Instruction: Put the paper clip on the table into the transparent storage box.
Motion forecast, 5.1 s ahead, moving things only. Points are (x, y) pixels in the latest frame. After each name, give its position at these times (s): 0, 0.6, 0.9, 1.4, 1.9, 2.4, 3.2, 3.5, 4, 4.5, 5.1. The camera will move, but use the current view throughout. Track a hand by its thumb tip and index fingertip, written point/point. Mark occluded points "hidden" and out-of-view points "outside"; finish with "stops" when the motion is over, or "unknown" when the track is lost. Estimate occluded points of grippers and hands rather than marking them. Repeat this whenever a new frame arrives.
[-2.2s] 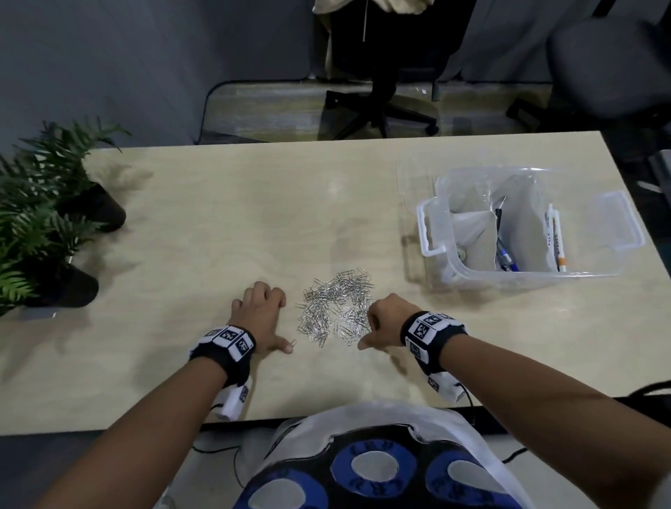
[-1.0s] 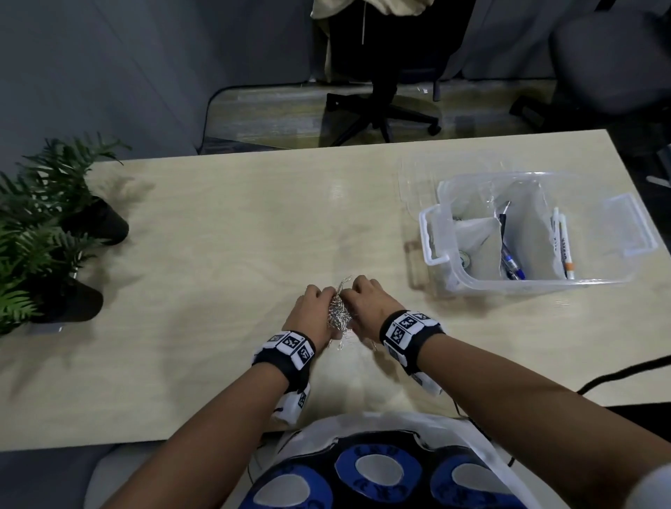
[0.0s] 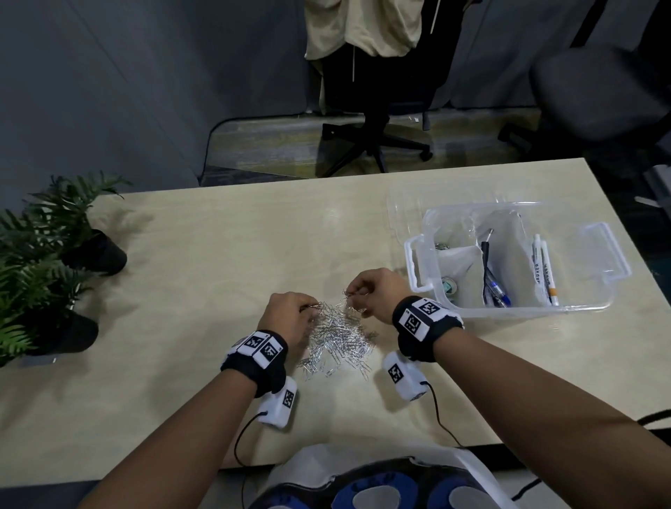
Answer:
bunch of silver paper clips: (335, 334) (339, 334) (364, 250) (437, 216) (347, 341) (347, 341) (347, 341) (340, 335) (341, 335) (355, 343) (341, 334)
left hand: (310, 315)/(316, 306) (322, 299)/(325, 293) (362, 250)/(365, 239) (444, 210)/(446, 206) (446, 215)/(454, 208) (380, 215)/(394, 217) (312, 362)/(326, 308) (325, 326)/(329, 297) (320, 334)/(326, 306) (322, 334)/(353, 294) (338, 364)/(333, 313)
right hand: (352, 303)/(350, 296) (362, 267)/(365, 260) (410, 233)/(415, 226) (456, 221)/(462, 217) (473, 223)/(463, 221) (427, 237)/(415, 234) (384, 342)/(385, 312) (361, 352)/(361, 325) (361, 341)/(351, 307) (375, 365)/(382, 312) (347, 363)/(352, 321)

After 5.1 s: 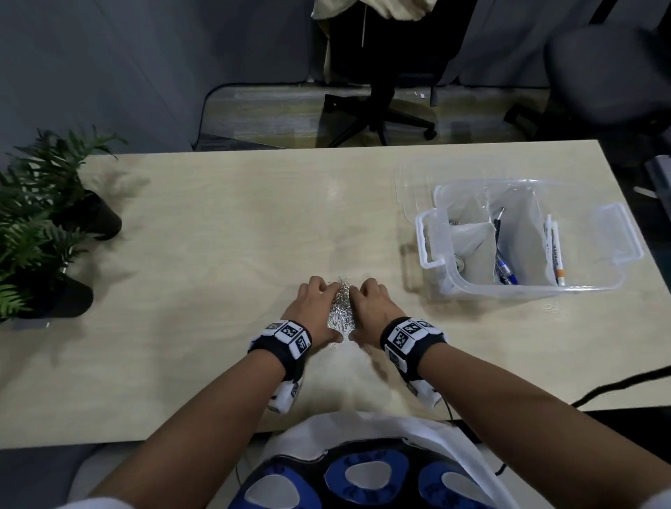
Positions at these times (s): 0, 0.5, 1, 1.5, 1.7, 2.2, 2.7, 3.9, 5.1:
bunch of silver paper clips: (342, 309) (338, 304) (337, 303) (377, 211) (439, 192) (446, 204) (347, 317) (347, 317) (338, 307)
left hand: (342, 338)/(338, 286) (324, 297)/(330, 294) (316, 284)/(321, 280) (372, 209)/(376, 203) (436, 183)/(441, 178) (462, 191)/(471, 189) (458, 185)/(466, 187) (317, 324)/(317, 279) (314, 333)/(314, 298)
right hand: (351, 336)/(356, 295) (360, 308)/(351, 305) (357, 284)/(353, 281) (406, 224)/(409, 216) (466, 201)/(471, 194) (470, 204)/(473, 198) (494, 195)/(478, 195) (371, 345)/(385, 313) (361, 351)/(366, 313)

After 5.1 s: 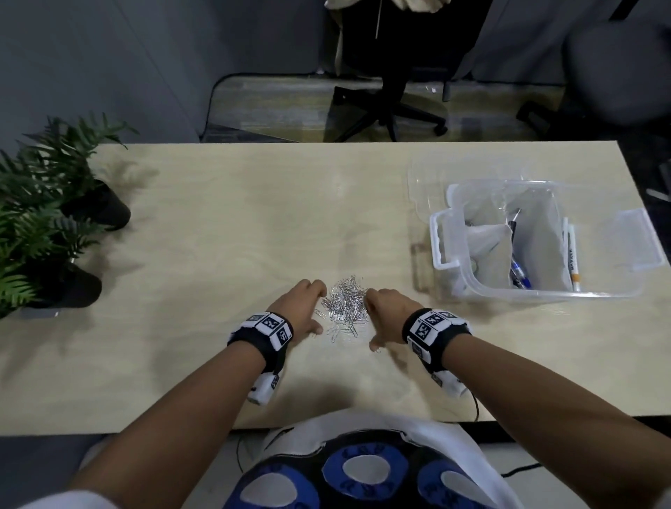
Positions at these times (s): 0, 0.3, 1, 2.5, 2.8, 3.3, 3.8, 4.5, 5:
bunch of silver paper clips: (345, 304) (345, 303) (344, 301) (456, 178) (466, 193) (349, 309) stops
left hand: (322, 331)/(323, 295) (341, 313)/(328, 281) (336, 298)/(337, 294) (452, 179)/(456, 174) (482, 191)/(490, 186) (439, 164)/(455, 169) (311, 279)/(311, 262) (307, 280)/(312, 255) (331, 301)/(331, 269)
right hand: (369, 350)/(375, 312) (356, 313)/(369, 296) (361, 300)/(355, 296) (490, 191)/(493, 181) (490, 202)/(496, 196) (486, 183)/(474, 186) (369, 256)/(373, 238) (374, 224)/(385, 195) (372, 306)/(366, 283)

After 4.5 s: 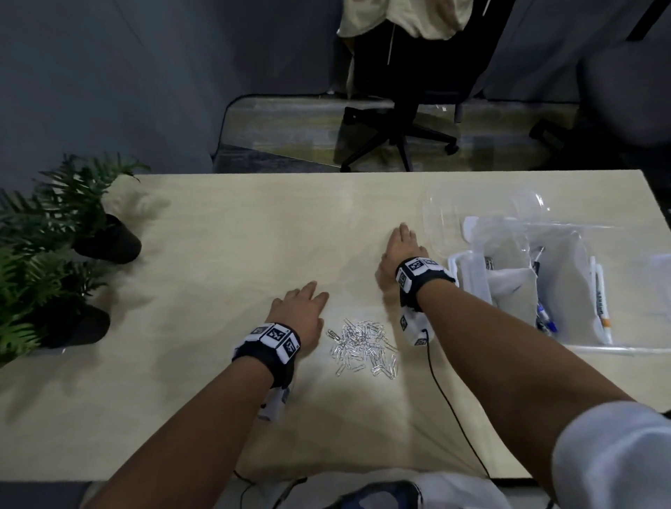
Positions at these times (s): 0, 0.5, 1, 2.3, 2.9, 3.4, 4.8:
bunch of silver paper clips: (363, 347) (360, 343) (364, 348) (368, 347) (364, 337) (362, 326) (503, 244)
left hand: (318, 318)/(324, 290) (342, 340)/(342, 306) (343, 393)/(337, 334) (372, 382)/(369, 322) (358, 335)/(361, 330) (348, 323)/(351, 329) (505, 230)/(506, 216)
right hand: (388, 259)/(399, 228) (385, 346)/(379, 321) (398, 394)/(407, 363) (375, 381)/(373, 326) (384, 339)/(378, 340) (381, 328)/(379, 326) (519, 247)/(513, 250)

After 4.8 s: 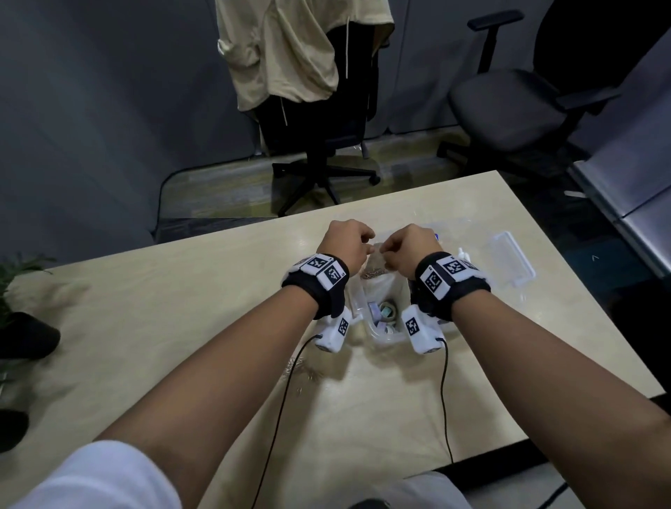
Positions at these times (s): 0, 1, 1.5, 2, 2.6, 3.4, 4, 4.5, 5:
bunch of silver paper clips: (374, 255) (299, 367) (299, 370) (297, 367) (299, 371) (291, 354) (345, 239) (367, 233) (367, 242)
left hand: (369, 244)/(370, 232) (286, 371)/(275, 339) (292, 387)/(277, 347) (291, 381)/(285, 355) (291, 375)/(295, 364) (271, 353)/(278, 356) (334, 246)/(339, 251) (360, 232)/(364, 242) (360, 245)/(365, 248)
right hand: (387, 255)/(380, 258) (321, 390)/(333, 341) (336, 391)/(334, 359) (305, 374)/(305, 354) (309, 373)/(305, 369) (304, 350)/(300, 351) (349, 249)/(349, 246) (376, 244)/(375, 246) (376, 249)/(377, 249)

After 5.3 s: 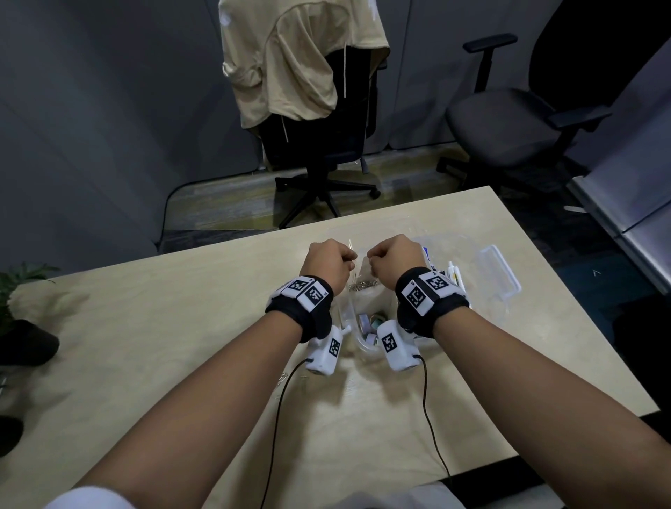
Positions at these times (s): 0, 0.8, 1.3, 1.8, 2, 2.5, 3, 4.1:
left hand: (346, 260)/(351, 254) (275, 394)/(266, 351) (274, 385)/(272, 381) (253, 416)/(263, 400) (252, 391)/(264, 379) (274, 375)/(276, 375) (252, 404)/(261, 398) (243, 373)/(248, 375)
right hand: (376, 256)/(366, 257) (299, 359)/(297, 356) (304, 383)/(311, 372) (309, 378)/(301, 379) (304, 376)/(300, 380) (315, 382)/(311, 382) (296, 369)/(293, 371) (297, 370)/(293, 372)

